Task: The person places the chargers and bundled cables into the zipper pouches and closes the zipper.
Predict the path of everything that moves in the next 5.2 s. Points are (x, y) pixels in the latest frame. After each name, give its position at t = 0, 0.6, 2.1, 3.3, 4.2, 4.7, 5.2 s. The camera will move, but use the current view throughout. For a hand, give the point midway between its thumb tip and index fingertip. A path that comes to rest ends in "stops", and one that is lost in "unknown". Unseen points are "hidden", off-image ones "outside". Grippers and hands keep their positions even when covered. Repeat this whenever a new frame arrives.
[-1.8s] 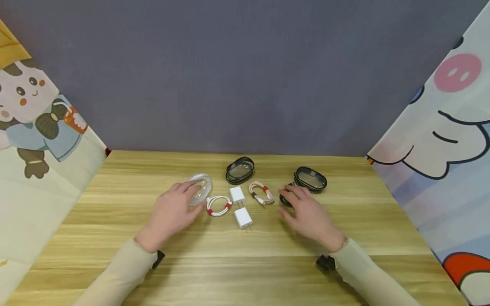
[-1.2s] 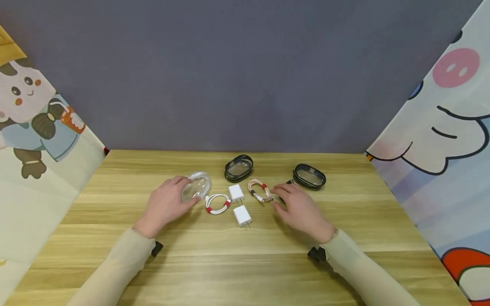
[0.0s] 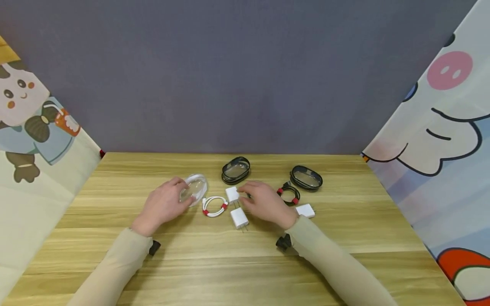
coiled white cable with red ties: (215, 207) (215, 207) (216, 206) (212, 195) (202, 193) (200, 193) (198, 193)
right hand: (240, 196) (221, 197) (222, 197) (219, 188) (211, 186) (209, 187) (206, 190)

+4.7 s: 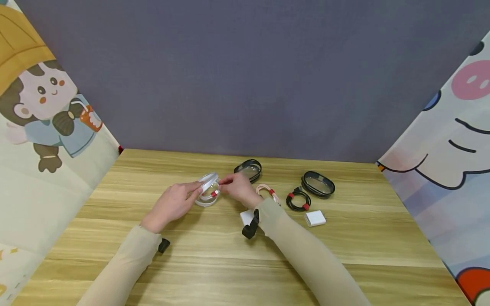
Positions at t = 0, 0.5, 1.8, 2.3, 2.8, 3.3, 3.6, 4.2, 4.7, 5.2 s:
white wall charger: hidden hidden hidden (251, 199) (251, 195) (251, 195) (250, 194) (233, 192) (219, 190) (215, 187)
right hand: (219, 187) (216, 190) (223, 187) (239, 187) (251, 195) (251, 197) (250, 195) (234, 194) (220, 192) (214, 189)

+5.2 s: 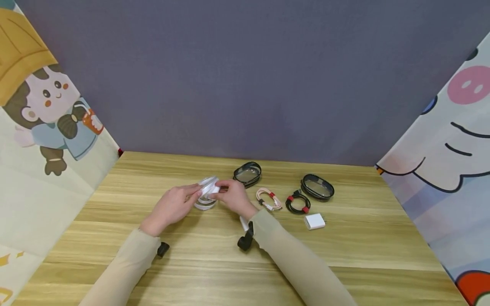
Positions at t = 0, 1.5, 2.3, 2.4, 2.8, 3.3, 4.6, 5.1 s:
white wall charger: (214, 190) (209, 194) (210, 196) (210, 196) (210, 197) (208, 199) hidden hidden
left hand: (203, 190) (205, 192) (208, 204) stops
right hand: (212, 191) (222, 187) (223, 189) (223, 189) (224, 188) (220, 190) (223, 197) (223, 193)

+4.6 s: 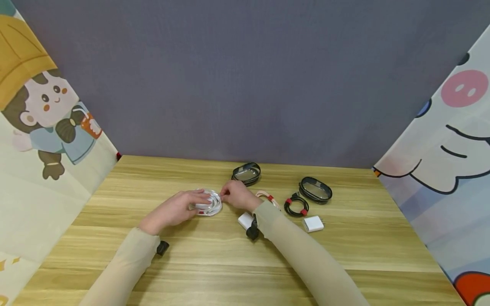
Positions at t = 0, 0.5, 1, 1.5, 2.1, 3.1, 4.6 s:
left hand: (206, 209) (206, 209) (207, 211) (208, 211) (207, 210) (211, 208) (211, 219)
right hand: (221, 200) (221, 196) (221, 196) (222, 196) (226, 199) (231, 206) (226, 197)

